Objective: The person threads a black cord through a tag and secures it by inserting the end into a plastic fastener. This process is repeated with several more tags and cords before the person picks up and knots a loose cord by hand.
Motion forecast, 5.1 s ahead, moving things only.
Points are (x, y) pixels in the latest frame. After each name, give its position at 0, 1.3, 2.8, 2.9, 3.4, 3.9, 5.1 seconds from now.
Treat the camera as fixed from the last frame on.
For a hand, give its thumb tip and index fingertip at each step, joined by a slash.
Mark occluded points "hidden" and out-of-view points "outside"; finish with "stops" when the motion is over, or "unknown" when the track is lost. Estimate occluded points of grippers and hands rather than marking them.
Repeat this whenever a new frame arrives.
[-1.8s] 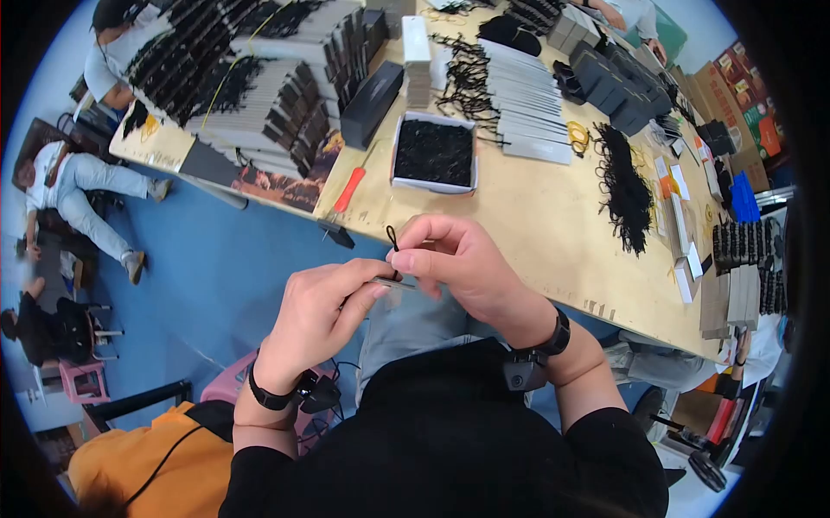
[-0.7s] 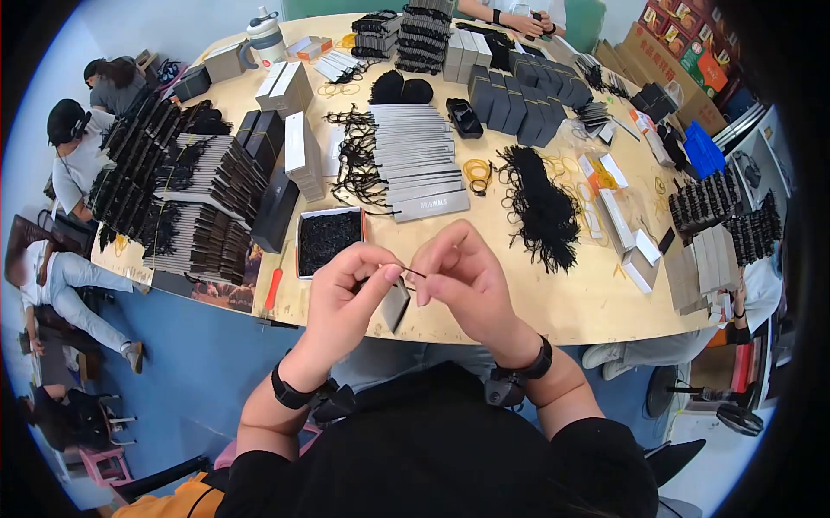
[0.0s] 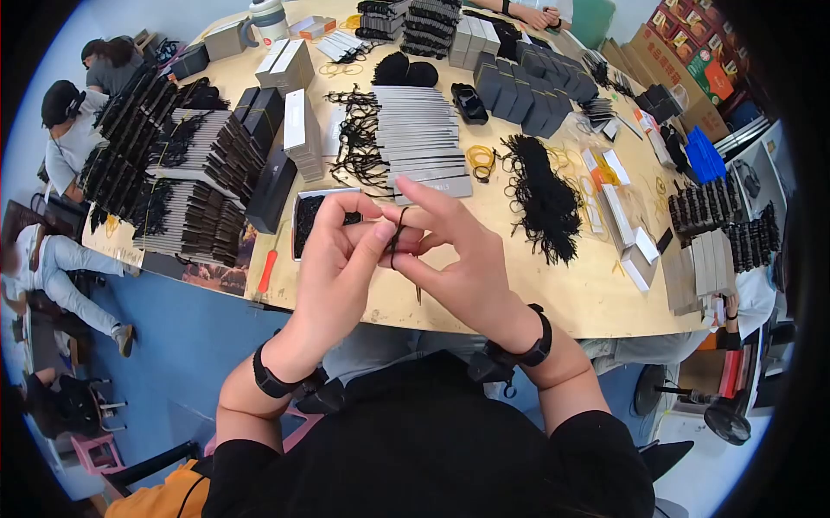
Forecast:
grey paper tag: (418, 287) (404, 304) (440, 200) stops
black cord: (396, 238) (413, 203) (383, 198) stops
black cord: hidden hidden hidden (586, 182) (586, 157) (475, 242) (467, 244)
left hand: (388, 231)/(382, 213) (441, 258)/(445, 262) (325, 234)/(324, 228) (317, 233)/(316, 227) (312, 247)/(310, 242) (325, 275)/(327, 269) (313, 274)/(314, 270)
right hand: (400, 254)/(405, 179) (400, 143)/(417, 119) (578, 192)/(581, 193) (589, 181)/(590, 183) (606, 112)/(601, 116) (522, 248)/(525, 246) (414, 264)/(415, 259)

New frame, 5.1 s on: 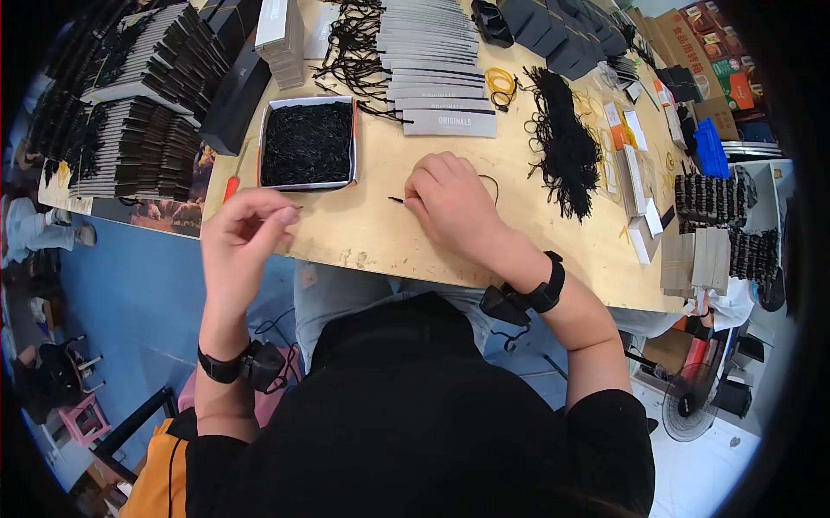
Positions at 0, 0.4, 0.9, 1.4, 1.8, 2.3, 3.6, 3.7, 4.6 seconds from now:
black cord: (488, 183) (444, 231) (491, 228) (506, 182) (506, 191) (504, 187) (415, 159) (416, 162) (420, 190)
small black safety pin: (298, 208) (418, 161) (455, 159) (459, 136) (459, 144) (451, 151) hidden hidden hidden
left hand: (286, 211)/(287, 205) (380, 173)/(409, 157) (440, 164)/(454, 154) (438, 152)/(412, 112) (439, 164)/(412, 136) (428, 173)/(426, 154) (395, 148)/(395, 138) (405, 158)/(416, 150) (411, 196)/(405, 188)
right hand: (417, 200)/(419, 193) (465, 177)/(459, 181) (477, 177)/(473, 174) (477, 173)/(494, 180) (472, 181)/(490, 187) (467, 173)/(474, 167) (446, 147)/(411, 188) (436, 140)/(412, 176) (430, 215)/(432, 210)

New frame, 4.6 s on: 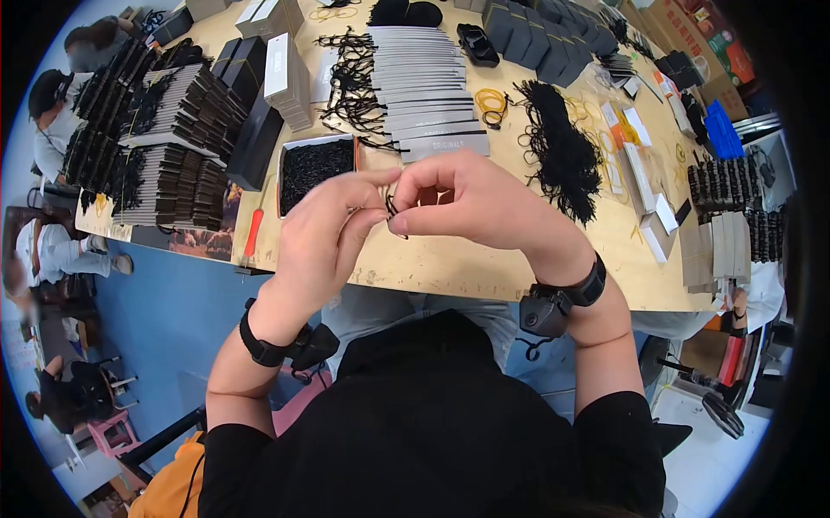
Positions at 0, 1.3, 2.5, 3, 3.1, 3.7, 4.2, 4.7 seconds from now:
black cord: (392, 207) (377, 180) (381, 215) (386, 215) (389, 219) (397, 237) (381, 209) (387, 196)
left hand: (386, 213)/(378, 206) (362, 206)/(363, 194) (375, 209)/(368, 205) (374, 225)/(374, 218) (377, 227)/(378, 220) (388, 249)/(379, 236) (383, 213)/(379, 203) (374, 196)/(380, 195)
right hand: (399, 227)/(407, 223) (385, 189)/(390, 190) (379, 236)/(392, 227) (408, 210)/(406, 200) (412, 213)/(409, 205) (410, 231)/(406, 227) (406, 212)/(412, 204) (423, 182)/(430, 169)

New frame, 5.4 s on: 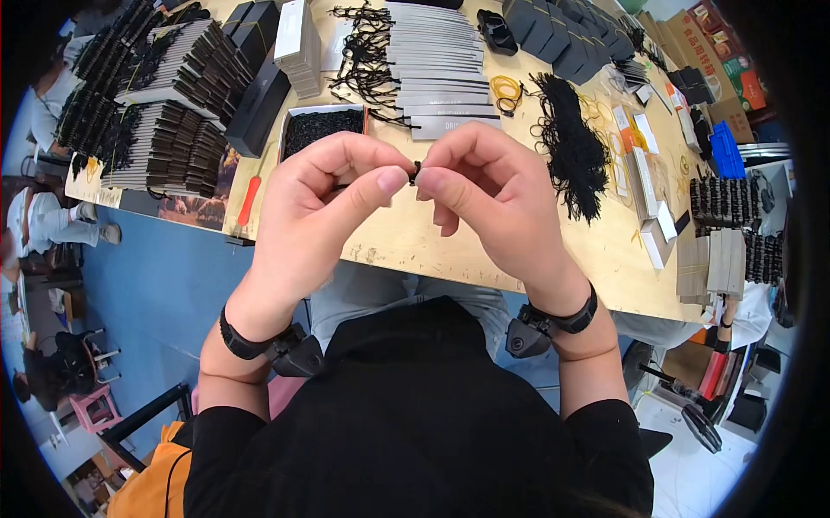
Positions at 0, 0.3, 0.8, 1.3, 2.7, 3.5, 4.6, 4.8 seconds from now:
black cord: (414, 174) (408, 177) (417, 187) (412, 196) (391, 205) (256, 232) (180, 341) (185, 343)
grey paper tag: hidden hidden hidden hidden hidden hidden (286, 27) outside
left hand: (399, 172)/(404, 169) (386, 190)/(386, 170) (402, 186)/(402, 178) (401, 187)/(395, 193) (375, 205)/(374, 192) (296, 211)/(294, 202) (181, 345)/(184, 342) (179, 339)/(179, 331)
right hand: (425, 179)/(426, 172) (444, 170)/(437, 173) (437, 183)/(438, 183) (435, 181)/(431, 178) (407, 210)/(407, 197) (309, 219)/(325, 221) (289, 29)/(313, 33) outside/(334, 4)

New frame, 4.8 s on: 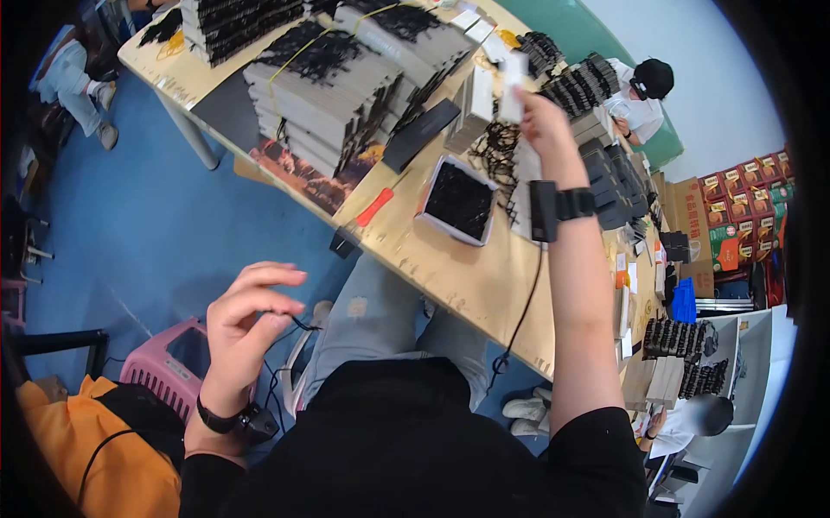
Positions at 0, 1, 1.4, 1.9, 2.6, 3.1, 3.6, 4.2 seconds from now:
black cord: (298, 322) (326, 253) (337, 250) (330, 249) (331, 254) (325, 261) (401, 284) (547, 328)
grey paper tag: (515, 85) (342, 261) (341, 261) (342, 256) (338, 253) (314, 279) (388, 296) (519, 317)
left hand: (289, 315)/(296, 305) (326, 262)/(327, 267) (334, 253)/(328, 254) (318, 253)/(322, 244) (321, 265)/(324, 245) (313, 284)/(320, 270) (385, 296)/(394, 289) (504, 304)/(519, 297)
right hand: (516, 89)/(525, 104) (341, 268)/(354, 276) (342, 269)/(353, 271) (343, 269)/(353, 272) (333, 274)/(348, 271) (328, 293)/(342, 293) (420, 280)/(406, 274) (574, 329)/(572, 337)

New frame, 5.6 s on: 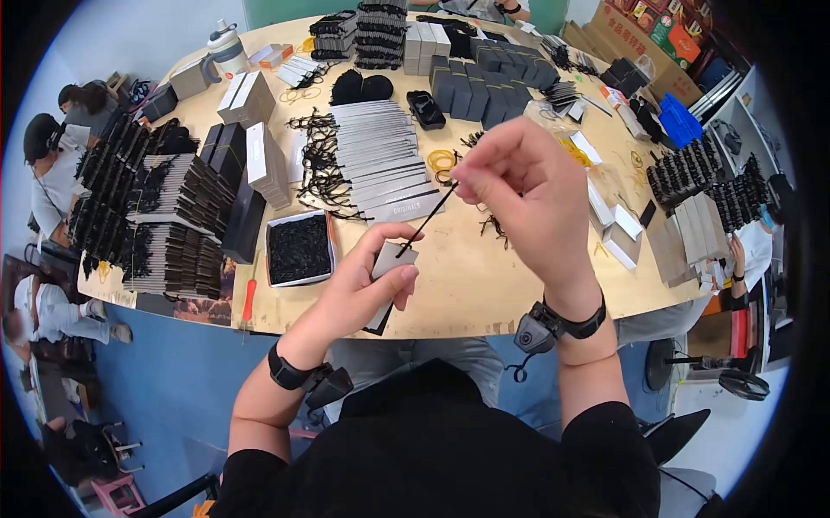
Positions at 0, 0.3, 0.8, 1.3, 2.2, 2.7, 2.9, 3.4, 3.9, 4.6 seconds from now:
black cord: (429, 218) (409, 255) (414, 283) (397, 285) (401, 234) (330, 212) (343, 211) (342, 220) stops
grey paper tag: (388, 285) (402, 294) (380, 309) (370, 314) (379, 313) (386, 242) (413, 222) (402, 214) stops
black cord: hidden hidden hidden hidden hidden hidden hidden (496, 177) (537, 160) (421, 248)
left hand: (413, 270)/(418, 245) (395, 258)/(431, 266) (374, 253)/(411, 275) (376, 266)/(399, 279) (382, 262)/(425, 288) (319, 201)/(348, 195) (300, 183)/(322, 201) (300, 252)/(294, 244) (299, 258)/(294, 256) (286, 275)/(284, 269)
right hand: (466, 173)/(472, 163) (473, 126)/(487, 117) (425, 282)/(405, 269) (415, 298)/(406, 285) (421, 177)/(416, 170) (405, 260)/(400, 256) (438, 228)/(438, 217) (496, 188)/(504, 176) (552, 154)/(554, 158) (479, 183)/(477, 190)

